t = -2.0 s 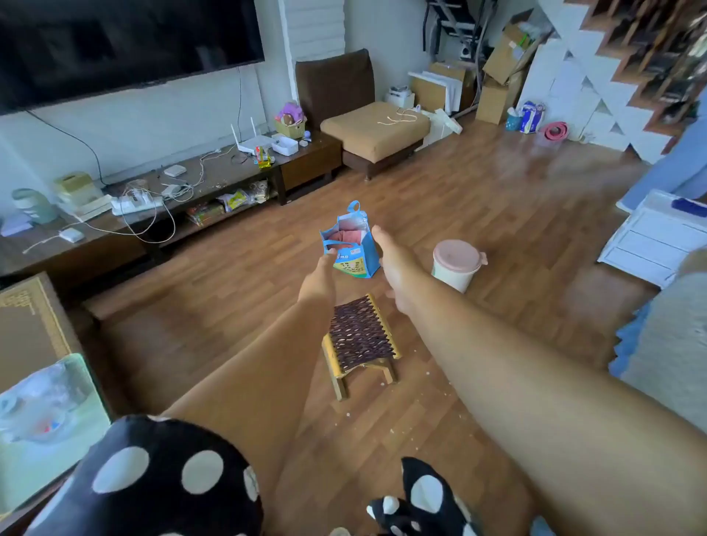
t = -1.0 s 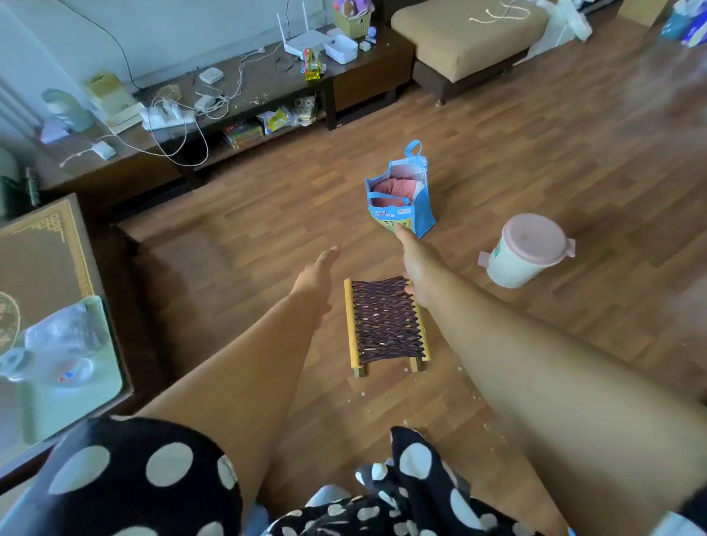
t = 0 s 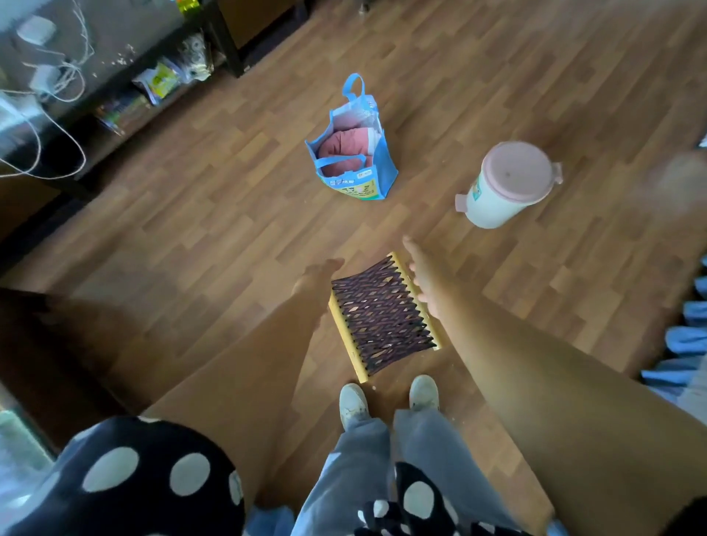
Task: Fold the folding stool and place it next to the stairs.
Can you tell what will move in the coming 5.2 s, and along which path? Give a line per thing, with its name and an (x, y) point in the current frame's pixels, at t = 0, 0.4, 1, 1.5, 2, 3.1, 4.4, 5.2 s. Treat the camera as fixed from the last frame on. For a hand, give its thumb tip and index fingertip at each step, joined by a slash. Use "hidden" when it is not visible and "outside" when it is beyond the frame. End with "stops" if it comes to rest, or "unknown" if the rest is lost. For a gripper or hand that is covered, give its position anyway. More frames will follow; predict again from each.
wooden folding stool with dark woven seat: (382, 316) (382, 316) (379, 314) (379, 319) (394, 314) (698, 353) outside outside
left hand: (339, 258)/(329, 271) (351, 267)/(331, 265) (350, 307)/(331, 304) (370, 326)/(365, 326) (398, 327)/(386, 312) outside outside outside
right hand: (404, 231)/(412, 250) (407, 234)/(409, 249) (393, 272)/(403, 279) (398, 308)/(402, 298) (411, 306)/(415, 296) outside outside outside

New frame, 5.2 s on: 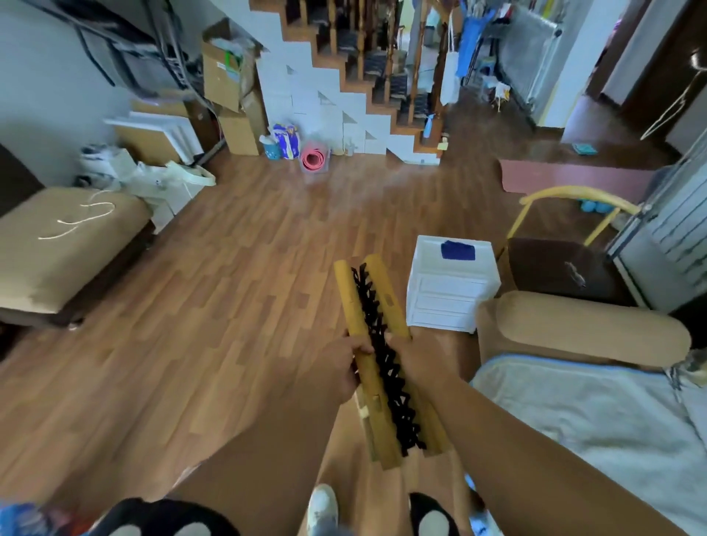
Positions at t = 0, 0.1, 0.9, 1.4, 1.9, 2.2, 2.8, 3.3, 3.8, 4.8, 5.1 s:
wooden folding stool with dark woven seat: (387, 359) (375, 331) (349, 226) (363, 177) (367, 145) (368, 126) (390, 108) (399, 87) (408, 84) (431, 92) (431, 104)
left hand: (374, 355)/(372, 336) (365, 326)/(362, 304) (338, 214)/(341, 202) (356, 166)/(355, 154) (361, 135)/(359, 129) (364, 120)/(367, 111) (386, 101)/(389, 98) (396, 90)/(398, 90) (405, 87)/(410, 92) (427, 90)/(428, 92) (428, 100)/(425, 105)
right hand: (387, 331)/(392, 337) (374, 308)/(381, 312) (350, 210)/(359, 220) (361, 167)/(365, 177) (369, 139)/(369, 145) (370, 124)/(372, 132) (391, 106)/(392, 114) (402, 81)/(402, 85) (410, 79)/(415, 84) (433, 90)/(434, 93) (434, 101)/(436, 104)

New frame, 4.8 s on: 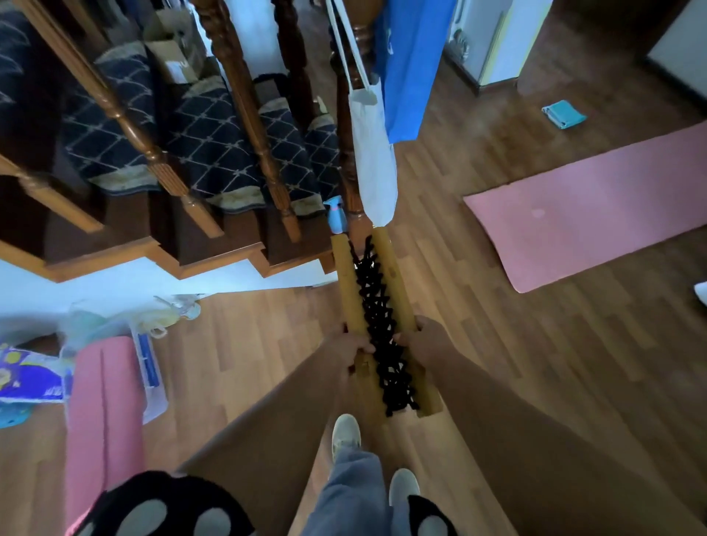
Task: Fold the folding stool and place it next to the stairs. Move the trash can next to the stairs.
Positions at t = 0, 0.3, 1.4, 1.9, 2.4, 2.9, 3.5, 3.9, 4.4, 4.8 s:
wooden folding stool with dark woven seat: (382, 327) (375, 304) (373, 296) (384, 296) (395, 277) (449, 268) hidden hidden hidden hidden
left hand: (376, 350)/(372, 331) (373, 326)/(359, 313) unknown
right hand: (394, 336)/(396, 329) (389, 316)/(392, 306) (397, 295)/(402, 287) (412, 293)/(425, 276) (421, 254)/(431, 249) (522, 191)/(510, 206) outside unknown

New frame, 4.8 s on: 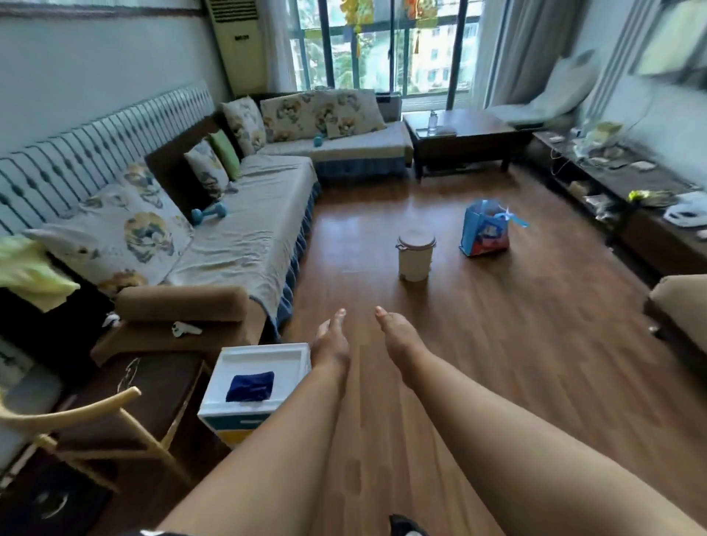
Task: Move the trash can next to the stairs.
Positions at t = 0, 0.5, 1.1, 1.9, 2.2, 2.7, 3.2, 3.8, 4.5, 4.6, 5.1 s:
left hand: (340, 308)/(343, 319) (400, 276)/(400, 288) (440, 233)/(433, 250) (435, 181)/(434, 192) (438, 181)/(440, 187) (428, 173)/(432, 172) (419, 172)/(422, 173) (409, 169)/(410, 172) (418, 171)/(419, 173) (417, 172)/(419, 173) (422, 179)/(424, 179)
right hand: (377, 308)/(374, 322) (445, 285)/(439, 301) (474, 238)/(468, 252) (477, 181)/(473, 196) (481, 180)/(478, 192) (470, 161)/(465, 173) (454, 162)/(450, 172) (436, 160)/(436, 171) (421, 161)/(424, 169) (421, 162)/(424, 170) (421, 168)/(424, 176)

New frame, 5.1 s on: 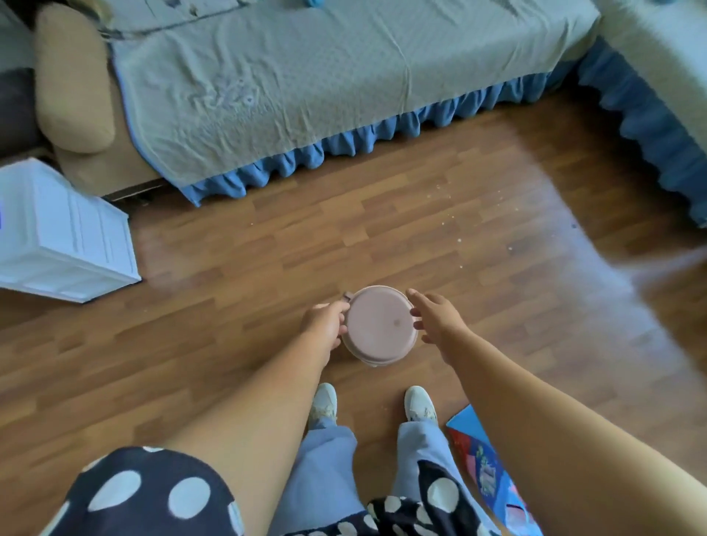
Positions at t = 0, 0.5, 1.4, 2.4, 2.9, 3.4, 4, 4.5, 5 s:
white pedal trash can with pink lid: (379, 325) (379, 325) (378, 328) (326, 361) (193, 424) (74, 466) outside outside outside
left hand: (347, 304)/(346, 310) (372, 310)/(369, 309) (361, 327)/(348, 336) (290, 401)/(282, 390) (115, 534)/(101, 508) unknown
right hand: (410, 288)/(408, 304) (416, 289)/(416, 301) (388, 298)/(402, 285) (345, 331)/(345, 311) (195, 391)/(198, 359) unknown

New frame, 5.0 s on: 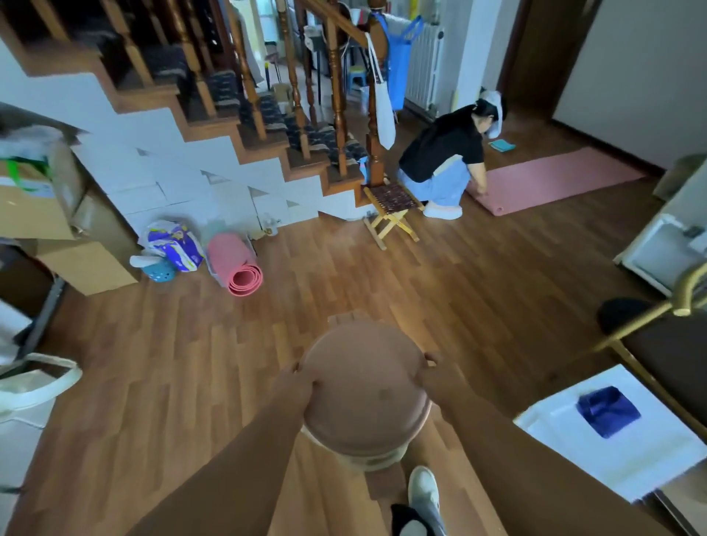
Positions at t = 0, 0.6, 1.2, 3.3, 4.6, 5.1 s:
white pedal trash can with pink lid: (366, 389) (382, 257) (356, 182) (346, 165) (348, 153) (348, 153)
left hand: (321, 379)/(315, 363) (346, 267)/(334, 266) (332, 194)/(332, 192) (332, 178)/(333, 178) (350, 167)/(346, 171) (383, 114)/(379, 121)
right hand: (420, 370)/(423, 364) (408, 258)/(413, 257) (383, 189)/(393, 201) (363, 177)/(362, 179) (361, 157)/(362, 165) (397, 109)/(396, 121)

